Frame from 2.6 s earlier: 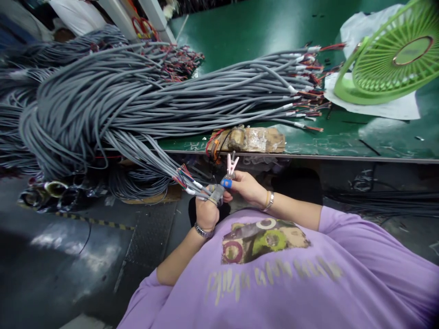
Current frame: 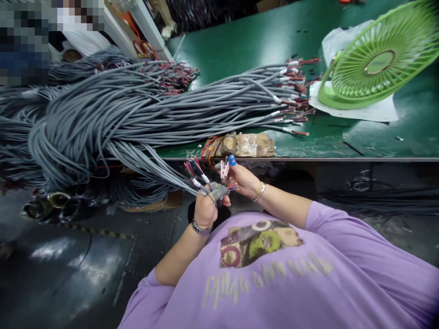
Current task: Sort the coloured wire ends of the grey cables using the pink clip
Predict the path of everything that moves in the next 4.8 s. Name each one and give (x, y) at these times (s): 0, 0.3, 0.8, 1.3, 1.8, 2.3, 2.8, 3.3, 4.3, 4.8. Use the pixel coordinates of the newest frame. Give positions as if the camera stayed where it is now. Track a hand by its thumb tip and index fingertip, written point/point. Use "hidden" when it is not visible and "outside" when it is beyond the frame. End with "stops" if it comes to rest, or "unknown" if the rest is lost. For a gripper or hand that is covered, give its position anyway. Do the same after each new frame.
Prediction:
right hand: (228, 151)/(222, 169) (229, 151)/(220, 168) (226, 161)/(223, 170) (226, 154)/(222, 169) (228, 152)/(221, 167) (225, 160)/(220, 168) (223, 156)/(222, 166) (229, 156)/(220, 174) (225, 188)/(230, 188) (223, 186)/(228, 187)

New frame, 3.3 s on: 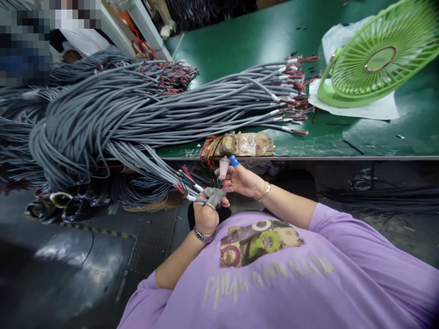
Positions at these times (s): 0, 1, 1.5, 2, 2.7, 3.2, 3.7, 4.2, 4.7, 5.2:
left hand: (220, 190)/(222, 195) (229, 194)/(228, 196) (222, 190)/(223, 192) (222, 192)/(223, 195) (221, 188)/(222, 194) (224, 187)/(224, 194) (221, 187)/(223, 192) (224, 185)/(224, 190) (222, 190)/(222, 195) (220, 184)/(220, 190)
right hand: (228, 156)/(220, 174) (224, 188)/(229, 188) (222, 186)/(227, 187) (219, 187)/(225, 189) (225, 154)/(217, 167) (228, 152)/(218, 168) (225, 160)/(221, 169) (226, 149)/(220, 167) (228, 154)/(219, 168) (225, 155)/(219, 166)

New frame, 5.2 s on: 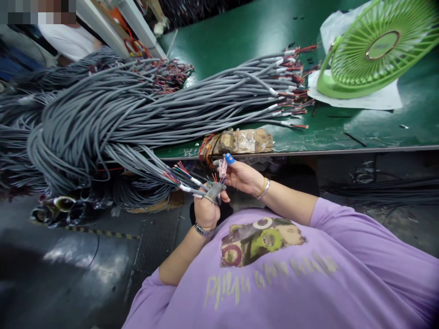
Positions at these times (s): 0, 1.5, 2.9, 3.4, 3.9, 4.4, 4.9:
left hand: (219, 183)/(220, 188) (219, 189)/(221, 192) (221, 191)/(223, 196) (228, 192)/(229, 198) (226, 192)/(228, 197) (220, 190)/(224, 194) (216, 187)/(220, 192)
right hand: (224, 153)/(218, 165) (223, 158)/(220, 167) (224, 174)/(224, 182) (224, 187)/(226, 188) (221, 187)/(227, 190) stops

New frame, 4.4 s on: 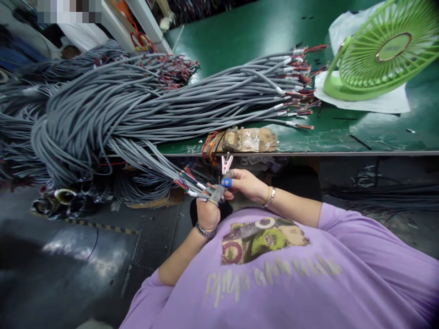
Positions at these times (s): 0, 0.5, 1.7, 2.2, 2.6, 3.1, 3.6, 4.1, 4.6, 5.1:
right hand: (222, 183)/(228, 185) (223, 183)/(229, 184) (228, 152)/(223, 168) (227, 155)/(225, 166) (229, 149)/(224, 165) (232, 147)/(222, 165) (229, 150)/(224, 166) (230, 146)/(221, 163) (228, 181)/(231, 182) (230, 181)/(229, 181)

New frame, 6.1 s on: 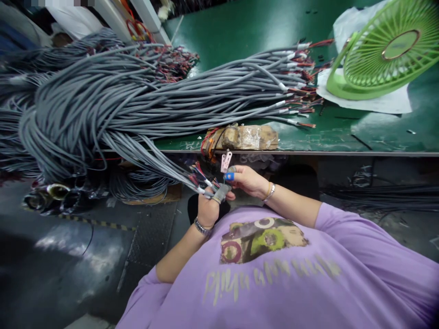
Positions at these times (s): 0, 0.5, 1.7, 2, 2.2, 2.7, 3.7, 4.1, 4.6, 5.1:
left hand: (225, 186)/(228, 188) (217, 182)/(221, 184) (222, 180)/(226, 183) (223, 180)/(227, 182) (225, 179)/(227, 181) (225, 183)/(228, 186) (220, 182)/(225, 185) (226, 179)/(229, 182) (224, 183)/(226, 184) (214, 185)/(219, 185)
right hand: (224, 178)/(230, 178) (232, 149)/(227, 164) (228, 144)/(221, 160) (227, 144)/(221, 161) (227, 143)/(222, 161) (232, 146)/(222, 166) (228, 149)/(224, 167) (227, 145)/(221, 160) (238, 147)/(231, 162) (248, 181)/(248, 183)

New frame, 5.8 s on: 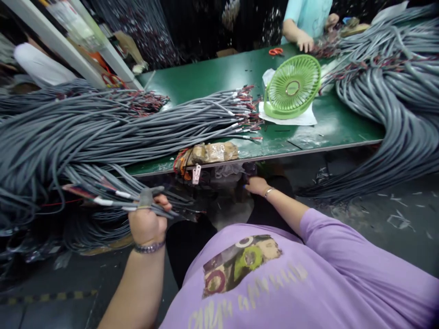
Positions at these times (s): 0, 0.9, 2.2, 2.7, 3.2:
bunch of grey cables with coloured wire ends: (123, 196) (163, 164) (164, 161) stops
purple flip-lid water bottle: hidden hidden (289, 120) (287, 119) (278, 124)
left hand: (152, 188)/(160, 191) (164, 141)/(167, 149) (165, 146)/(165, 151) stops
right hand: (244, 187)/(245, 184) (245, 176)/(244, 170) (280, 114)/(300, 78) (288, 113)/(302, 78) (271, 142)/(291, 113)

